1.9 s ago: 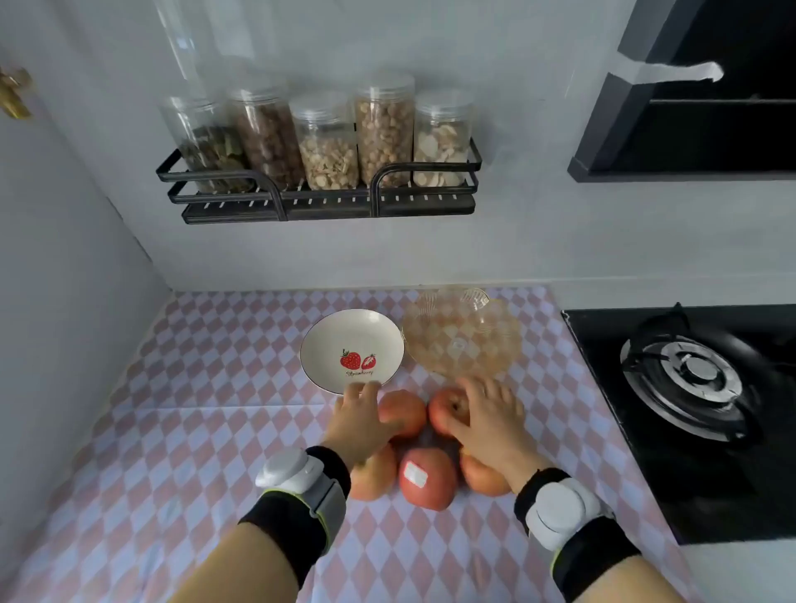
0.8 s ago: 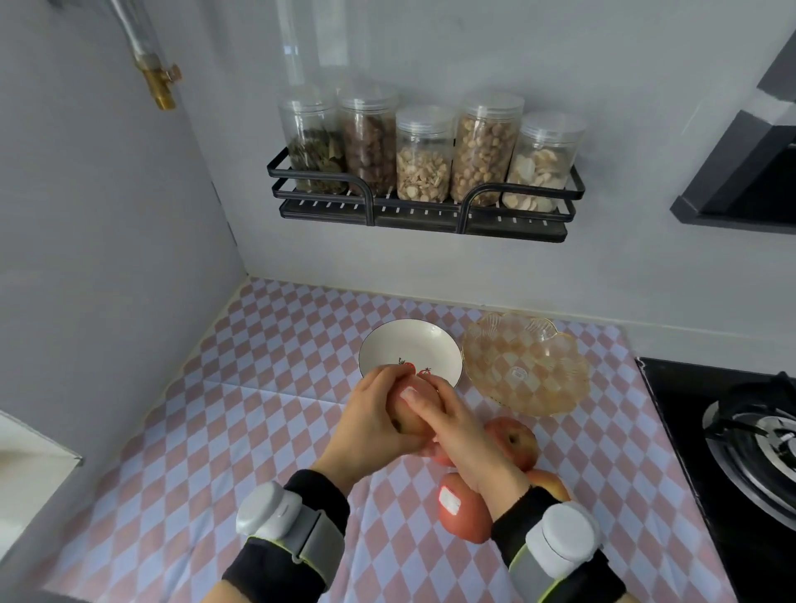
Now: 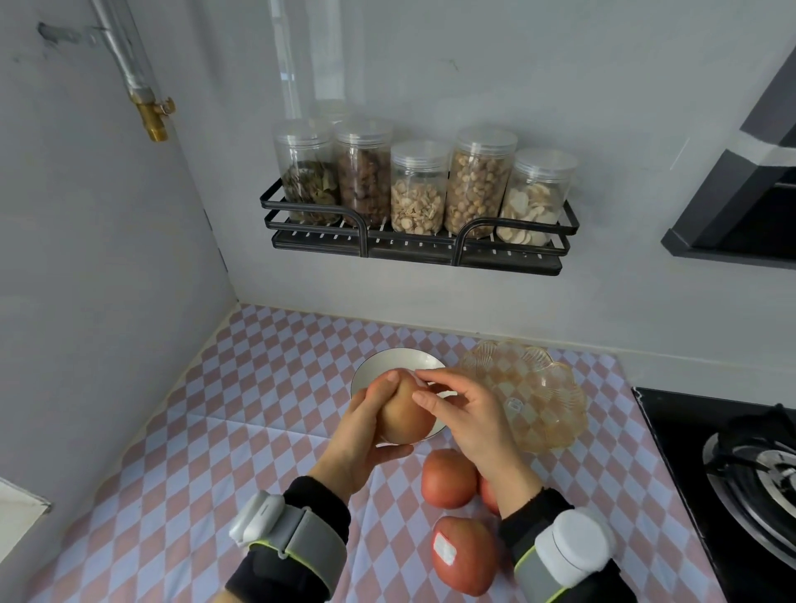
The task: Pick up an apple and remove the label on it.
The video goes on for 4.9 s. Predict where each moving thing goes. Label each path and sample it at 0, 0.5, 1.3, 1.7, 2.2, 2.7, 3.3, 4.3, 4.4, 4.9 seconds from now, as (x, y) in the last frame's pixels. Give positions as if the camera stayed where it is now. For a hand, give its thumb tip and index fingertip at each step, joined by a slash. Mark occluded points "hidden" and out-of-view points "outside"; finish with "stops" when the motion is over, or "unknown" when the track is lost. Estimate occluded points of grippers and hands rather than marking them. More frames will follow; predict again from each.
yellow-red apple: (405, 409) (406, 415) (407, 427) stops
left hand: (396, 375)/(402, 388) (391, 374)/(403, 402) (396, 384)/(408, 426) (398, 381)/(405, 424) (400, 379)/(403, 413) (400, 381)/(399, 413) (399, 382)/(400, 416) (397, 382)/(396, 416) (398, 383)/(398, 416) (400, 381)/(406, 415)
right hand: (415, 393)/(414, 371) (427, 384)/(421, 380) (431, 394)/(428, 399) (437, 392)/(432, 396) (433, 394)/(431, 395) (433, 398)/(430, 397) (435, 398)/(429, 399) (434, 399)/(433, 403) (436, 400)/(434, 401) (433, 395)/(433, 389)

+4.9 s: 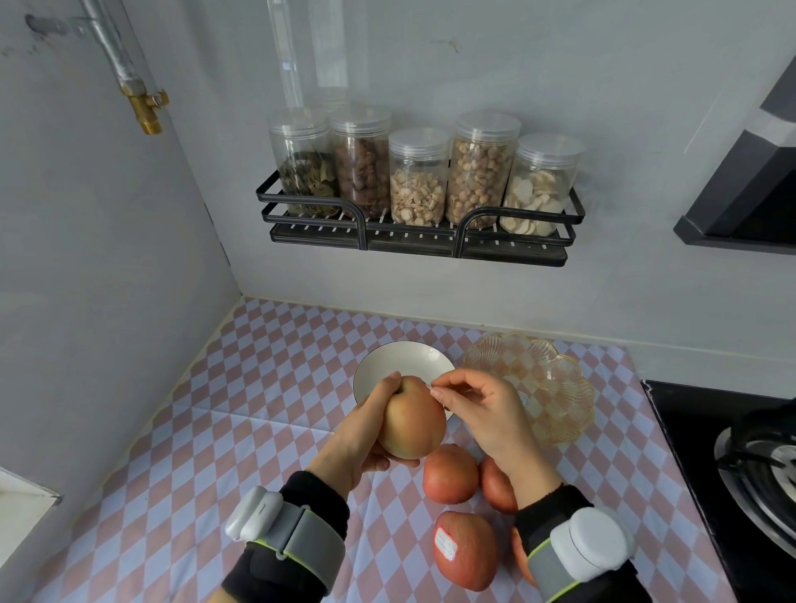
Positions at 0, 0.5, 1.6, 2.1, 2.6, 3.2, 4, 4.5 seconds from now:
yellow-red apple: (412, 419) (410, 417) (408, 409) (411, 410) (412, 415) (412, 416) (418, 415) (416, 403)
left hand: (399, 376)/(407, 410) (398, 375)/(406, 411) (396, 367)/(400, 395) (400, 369)/(407, 396) (400, 374)/(413, 420) (402, 375)/(411, 423) (413, 382)/(412, 396) (427, 419)/(410, 378)
right hand: (433, 391)/(433, 384) (433, 389)/(431, 388) (436, 390)/(436, 392) (440, 382)/(440, 384) (441, 381)/(443, 388) (433, 379)/(431, 386) (468, 358)/(446, 374) (442, 384)/(438, 385)

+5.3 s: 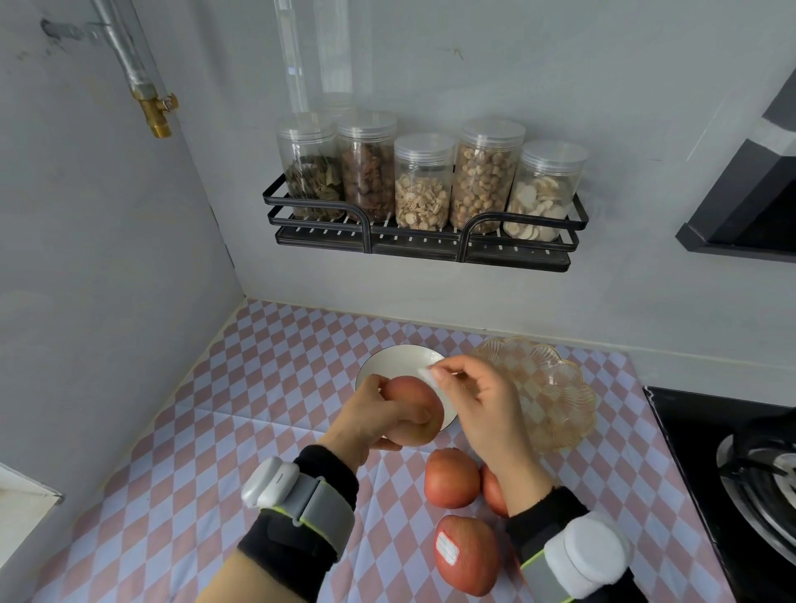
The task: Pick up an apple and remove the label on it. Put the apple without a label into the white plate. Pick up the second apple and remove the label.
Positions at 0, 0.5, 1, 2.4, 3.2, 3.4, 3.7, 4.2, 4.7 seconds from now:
yellow-red apple: (412, 410) (410, 396) (413, 377) (411, 363) stops
red apple: (453, 479) (453, 479) (453, 479) (419, 419) (399, 394) (400, 396) (400, 400) (396, 396) (396, 393)
white red-edged sticker label: (428, 375) (386, 403) (354, 390) (355, 418) (351, 399) stops
white red-edged sticker label: hidden hidden hidden (424, 398) (411, 377) (413, 380) (416, 384) (416, 378) (413, 361)
left hand: (431, 414)/(402, 389) (427, 395)/(402, 384) (386, 367)/(380, 377) (391, 390)/(394, 404) (390, 357)/(403, 371) (394, 358)/(401, 368) (393, 357)/(399, 368) (384, 358)/(392, 367) (390, 351)/(397, 372)
right hand: (434, 369)/(432, 375) (417, 389)/(422, 352) (396, 400)/(425, 367) (397, 443)/(422, 394) (421, 388)/(410, 365) (422, 373)/(415, 369) (425, 370)/(417, 374) (427, 365)/(416, 369) (421, 380)/(418, 371)

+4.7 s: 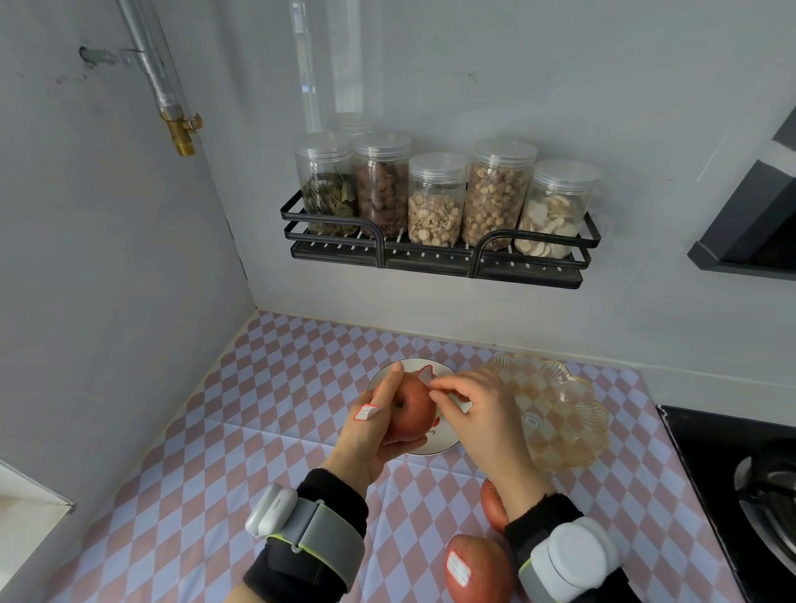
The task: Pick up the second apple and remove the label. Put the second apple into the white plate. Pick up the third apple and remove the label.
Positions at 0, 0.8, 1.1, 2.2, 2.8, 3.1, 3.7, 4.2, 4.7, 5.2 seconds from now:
red apple: (409, 408) (415, 416) (415, 415) (411, 437) (413, 409) (408, 409) (421, 414) (421, 414) hidden hidden
red apple: (495, 505) (495, 505) (495, 505) (495, 505) (495, 505) (495, 505) (508, 503) (481, 460) (430, 410) (428, 421)
white red-edged sticker label: (427, 375) (436, 388) (436, 386) (389, 421) (369, 409) (369, 409) (417, 433) (415, 446) (375, 417) (374, 415)
left hand: (403, 365)/(409, 386) (415, 372)/(418, 395) (413, 372)/(414, 393) (409, 418)/(404, 420) (390, 375)/(396, 400) (390, 384)/(400, 405) (444, 425)/(447, 431) (450, 426)/(448, 444) (421, 377)/(428, 395) (417, 374)/(421, 421)
right hand: (435, 395)/(432, 385) (444, 394)/(444, 400) (444, 389)/(442, 391) (404, 409)/(391, 404) (398, 442)/(419, 394) (396, 440)/(417, 403) (485, 470)/(524, 446) (453, 468)/(488, 428) (451, 401)/(452, 382) (450, 391)/(446, 388)

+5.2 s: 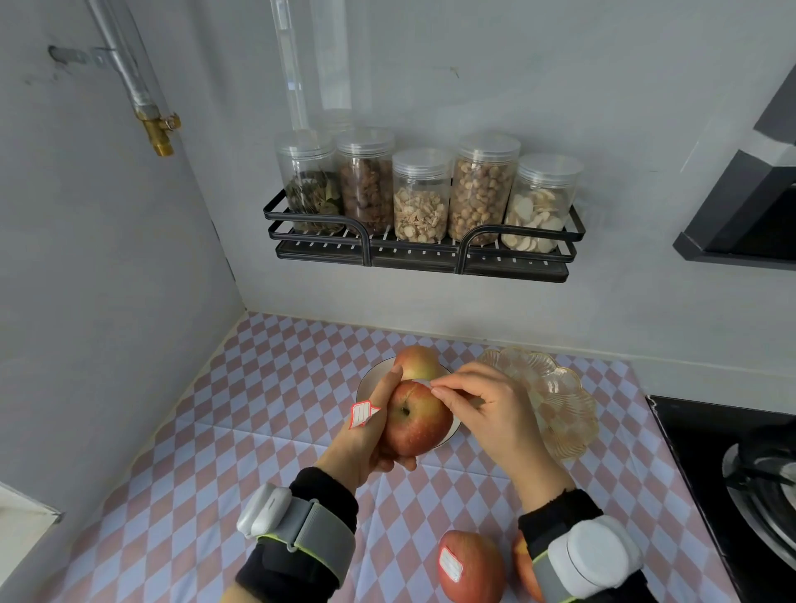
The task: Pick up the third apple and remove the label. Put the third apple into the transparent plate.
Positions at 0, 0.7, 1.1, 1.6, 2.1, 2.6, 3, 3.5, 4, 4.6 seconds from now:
red apple: (415, 419) (413, 427) (416, 427) (418, 411) (412, 401) (411, 406) (409, 408) (415, 398) (463, 399) (513, 378)
white red-edged sticker label: (424, 383) (422, 389) (432, 389) (436, 388) (438, 392) (438, 395) (453, 387) (402, 424) (421, 407) (418, 374)
left hand: (404, 372)/(411, 418) (405, 378)/(409, 425) (410, 380)/(411, 422) (412, 379)/(412, 385) (418, 392)/(403, 377) (416, 393)/(402, 383) (413, 393)/(399, 386) (417, 416)/(403, 399) (461, 386)/(446, 389) (439, 343)/(433, 355)
right hand: (437, 389)/(432, 385) (435, 394)/(434, 399) (445, 384)/(441, 392) (451, 375)/(442, 376) (444, 385)/(442, 384) (446, 387)/(442, 390) (460, 381)/(452, 385) (395, 416)/(409, 421) (452, 427)/(456, 369) (491, 398)/(526, 372)

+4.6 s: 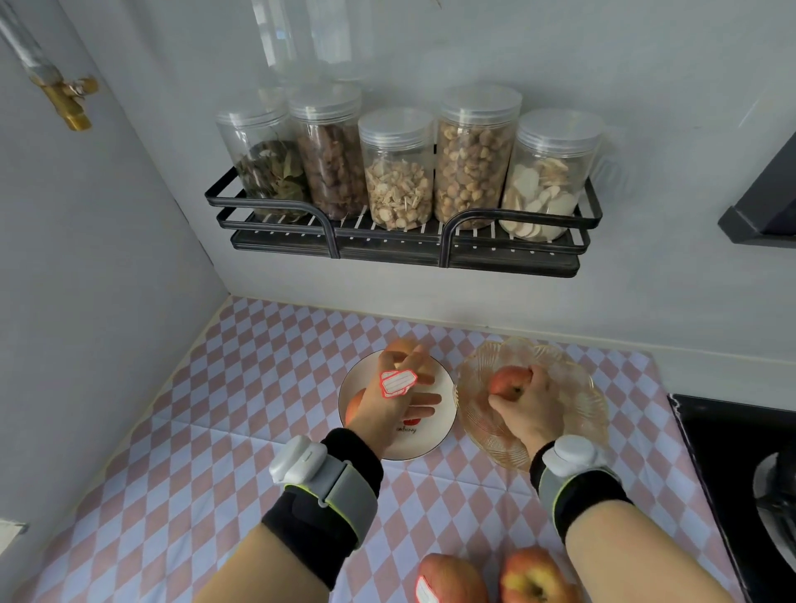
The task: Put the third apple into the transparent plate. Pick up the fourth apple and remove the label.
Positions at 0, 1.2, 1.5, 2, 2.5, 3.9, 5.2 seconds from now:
red apple: (510, 385) (510, 404) stops
large red apple: (451, 581) (445, 586) (424, 463) (399, 421) (398, 417) (395, 418) (403, 425)
white red-edged sticker label: (398, 382) (387, 455) (353, 460) (343, 432) (355, 426) (360, 430) (356, 436)
white red-edged sticker label: (425, 592) (424, 590) (432, 449) (410, 405) (404, 400) (411, 407) (418, 405)
left hand: (422, 347)/(418, 358) (420, 434)/(414, 436) (397, 425)/(405, 431) (380, 382)/(399, 395) (382, 377)/(390, 391) (388, 387)/(384, 386) (386, 390)/(392, 397)
right hand: (488, 399)/(530, 369) outside/(424, 554) (390, 478)/(417, 424) (384, 424)/(391, 400) (407, 410)/(406, 406) (416, 409)/(408, 396) (437, 394)/(430, 376)

